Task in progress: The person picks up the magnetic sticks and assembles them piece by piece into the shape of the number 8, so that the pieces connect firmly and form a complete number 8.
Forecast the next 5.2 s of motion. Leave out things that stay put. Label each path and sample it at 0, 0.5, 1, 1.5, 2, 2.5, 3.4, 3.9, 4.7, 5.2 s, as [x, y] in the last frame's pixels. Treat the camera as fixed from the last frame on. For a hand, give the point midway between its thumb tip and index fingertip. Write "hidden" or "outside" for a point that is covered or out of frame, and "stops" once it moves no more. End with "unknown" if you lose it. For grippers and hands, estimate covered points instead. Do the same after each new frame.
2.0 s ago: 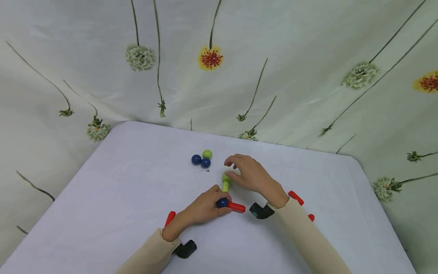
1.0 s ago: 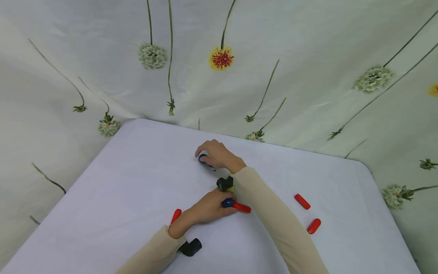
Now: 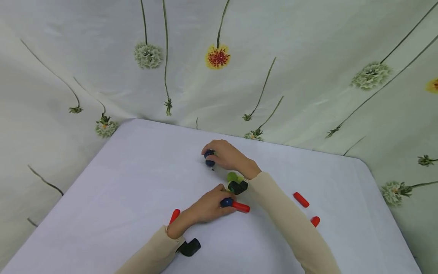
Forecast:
blue magnetic ball: [209, 155] [232, 167] [254, 189] [259, 203] [257, 207] stops
red magnetic stick: [301, 199] [301, 199] [301, 199] [301, 199] [301, 199] [301, 199] [301, 199] [301, 198] [270, 194] [262, 194]
left hand: [226, 206] [227, 207] [227, 206] [227, 205] [227, 206] [228, 206] [234, 202] [237, 200] [237, 196] [238, 196]
right hand: [197, 156] [219, 169] [240, 191] [244, 205] [242, 210] [241, 211] [285, 194] [285, 196] [256, 193] [249, 192]

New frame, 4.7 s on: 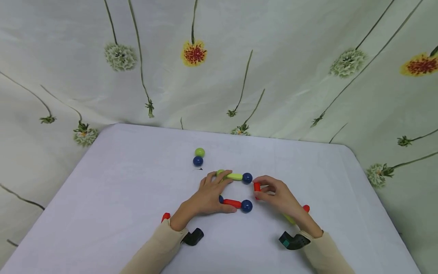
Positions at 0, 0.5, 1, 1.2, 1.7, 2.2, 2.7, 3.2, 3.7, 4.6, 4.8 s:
red magnetic stick: [257, 190] [250, 190] [249, 190] [248, 190] [247, 191] [247, 190] stops
left hand: [226, 194] [227, 194] [227, 194] [227, 194] [226, 194] [227, 193] [227, 192] [226, 194] [212, 181] [166, 226] [167, 225]
right hand: [245, 189] [238, 189] [237, 189] [238, 189] [237, 192] [239, 190] [234, 185] [231, 192] stops

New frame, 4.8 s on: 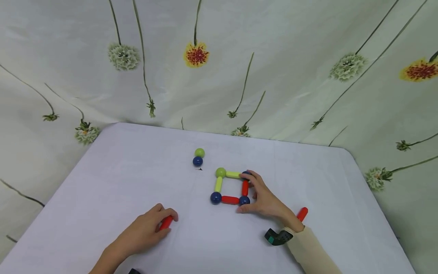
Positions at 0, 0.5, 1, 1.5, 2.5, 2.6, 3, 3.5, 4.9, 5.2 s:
red magnetic stick: [166, 222] [196, 216] [214, 201] stops
blue magnetic ball: [198, 161] [198, 161] [198, 161] [198, 161] [198, 161] [198, 161] [198, 161] [198, 161] [195, 178] [195, 194]
magnetic stick and ball assembly: [230, 200] [231, 197] [232, 192] stops
left hand: [166, 224] [194, 217] [210, 207] [212, 206] [203, 195] [201, 190] [190, 166] [190, 161] [190, 179] [190, 194]

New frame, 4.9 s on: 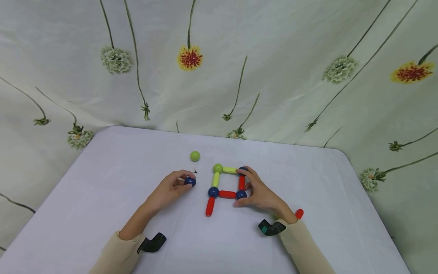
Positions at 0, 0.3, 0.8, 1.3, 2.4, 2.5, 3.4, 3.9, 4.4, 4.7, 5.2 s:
blue magnetic ball: [190, 181] [190, 197] [196, 208] [200, 219] [203, 222] [205, 222] stops
left hand: [185, 182] [186, 198] [192, 209] [196, 220] [199, 221] [200, 221] [203, 219] stops
right hand: [226, 186] [226, 187] [226, 187] [226, 186] [226, 187] [226, 186] [227, 186] [244, 189] [265, 217] stops

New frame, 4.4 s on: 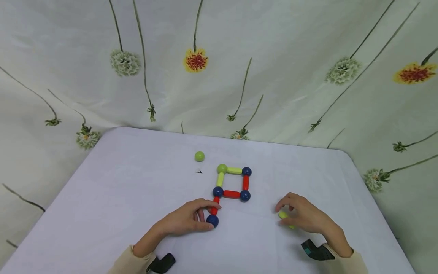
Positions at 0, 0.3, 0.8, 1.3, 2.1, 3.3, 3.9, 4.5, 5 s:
lime green magnetic stick: [286, 220] [285, 217] [282, 215] [273, 214] [256, 218] [228, 224] stops
left hand: [208, 217] [209, 217] [208, 217] [208, 217] [208, 217] [208, 217] [212, 224] stops
right hand: [269, 217] [270, 217] [268, 215] [257, 215] [240, 220] [213, 224] [214, 225] [216, 202] [208, 177]

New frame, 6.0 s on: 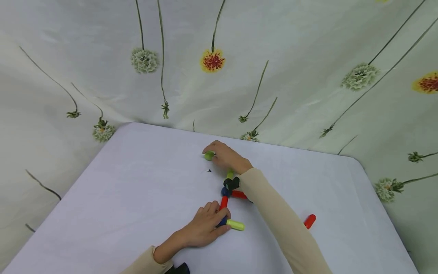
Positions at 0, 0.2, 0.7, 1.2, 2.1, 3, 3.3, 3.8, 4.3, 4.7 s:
lime green magnetic ball: [209, 155] [209, 156] [215, 160] [230, 161] [259, 219] [254, 226] stops
right hand: [200, 155] [201, 156] [205, 162] [218, 163] [246, 221] [239, 228] [239, 228] [240, 227] [266, 217] [293, 219]

